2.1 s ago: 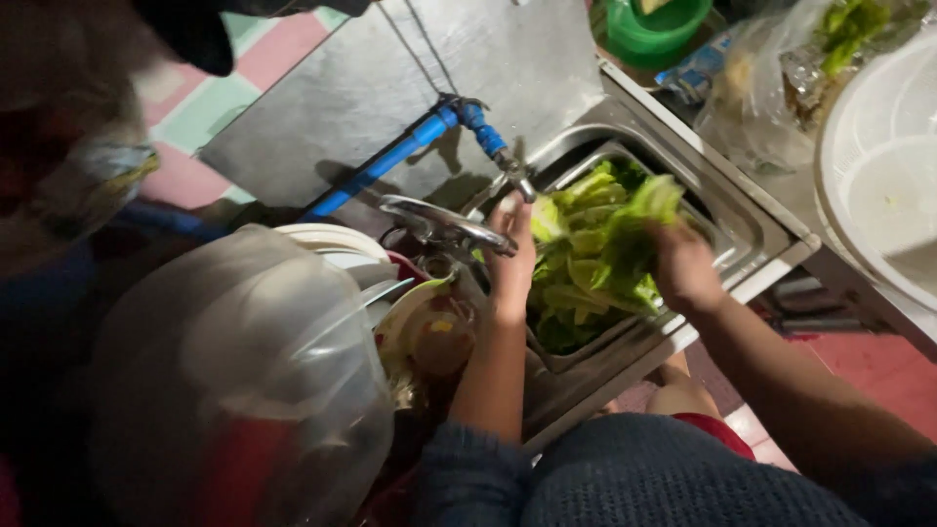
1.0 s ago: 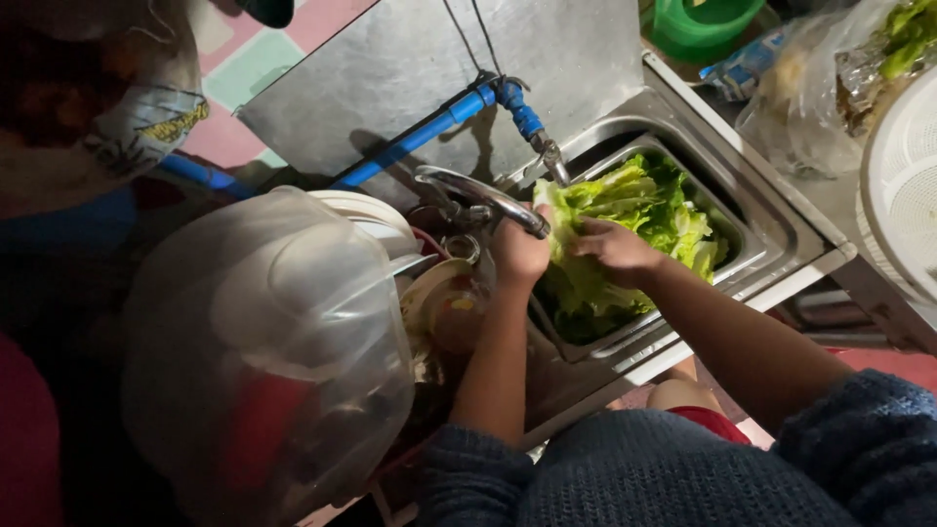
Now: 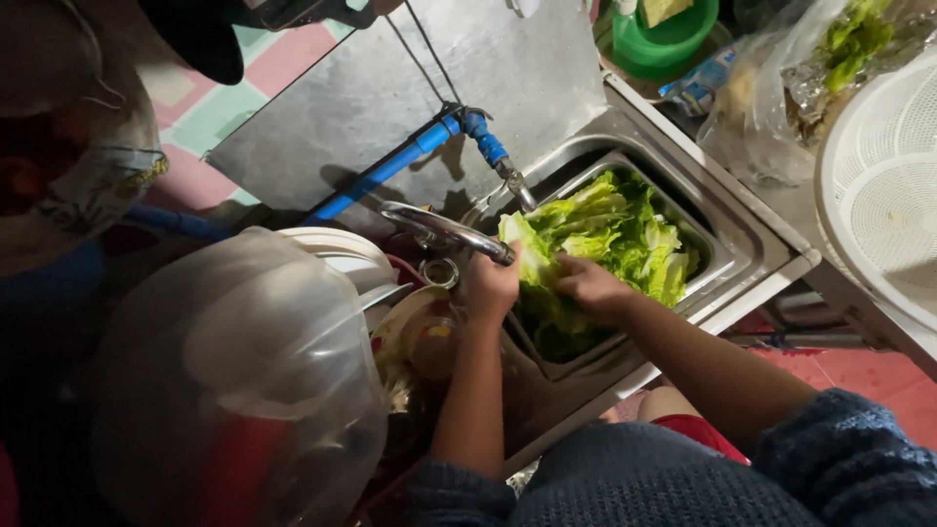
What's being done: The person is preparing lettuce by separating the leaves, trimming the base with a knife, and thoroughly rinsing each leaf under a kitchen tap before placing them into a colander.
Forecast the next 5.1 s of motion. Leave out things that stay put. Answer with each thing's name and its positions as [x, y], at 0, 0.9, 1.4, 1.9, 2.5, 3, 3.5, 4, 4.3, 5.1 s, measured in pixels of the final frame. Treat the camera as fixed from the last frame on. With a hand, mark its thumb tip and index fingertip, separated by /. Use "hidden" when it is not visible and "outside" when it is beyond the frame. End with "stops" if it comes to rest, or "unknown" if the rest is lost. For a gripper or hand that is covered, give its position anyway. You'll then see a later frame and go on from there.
large romaine lettuce leaf: [536, 263] [549, 253] [799, 117] [852, 149] [913, 184] stops
pale green lettuce leaf: hidden hidden [560, 228] [521, 244] [524, 250] [679, 181] [906, 238] stops
small crinkled lettuce leaf: hidden hidden hidden hidden hidden [585, 224] [605, 197] [603, 212] [606, 209] [624, 213]
left hand: [520, 245]/[501, 242] [501, 224]/[509, 224] [565, 244]/[544, 216] [523, 243]/[512, 255] [524, 244]/[516, 252] [579, 217]/[577, 205] [592, 196]/[590, 179] [589, 220]/[582, 211] [591, 222]/[588, 213] [607, 216]/[599, 205]
right hand: [554, 281]/[552, 260] [535, 257]/[552, 261] [792, 132]/[791, 139] unknown

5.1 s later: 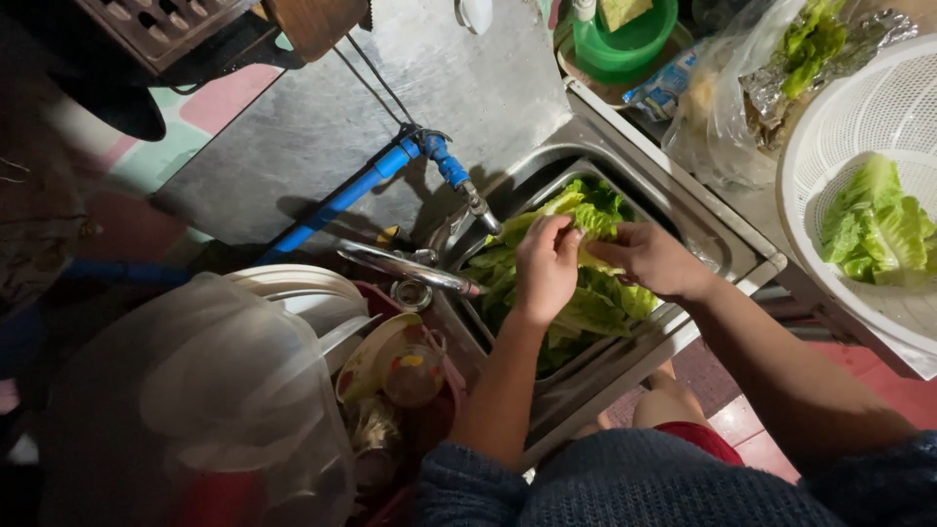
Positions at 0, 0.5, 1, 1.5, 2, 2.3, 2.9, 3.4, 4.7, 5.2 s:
small crinkled lettuce leaf: [593, 227] [609, 224] [612, 212] [663, 193] [658, 200] [657, 201] [664, 185] [717, 161] [850, 167] [646, 221]
left hand: [576, 230]/[567, 218] [579, 218]/[581, 223] [588, 231]/[587, 225] [655, 219]/[638, 219] [630, 213]/[626, 213] [625, 216]/[622, 212] [618, 221]/[606, 212] [595, 208]/[592, 204] [770, 65]/[781, 41] [486, 293]/[461, 275]
right hand: [589, 246]/[614, 268] [610, 242]/[641, 268] [610, 239]/[630, 259] [653, 214]/[659, 220] [643, 211]/[648, 212] [638, 206]/[644, 210] [644, 183]/[656, 183] [686, 171]/[699, 168] [844, 176]/[813, 173] [488, 289]/[485, 278]

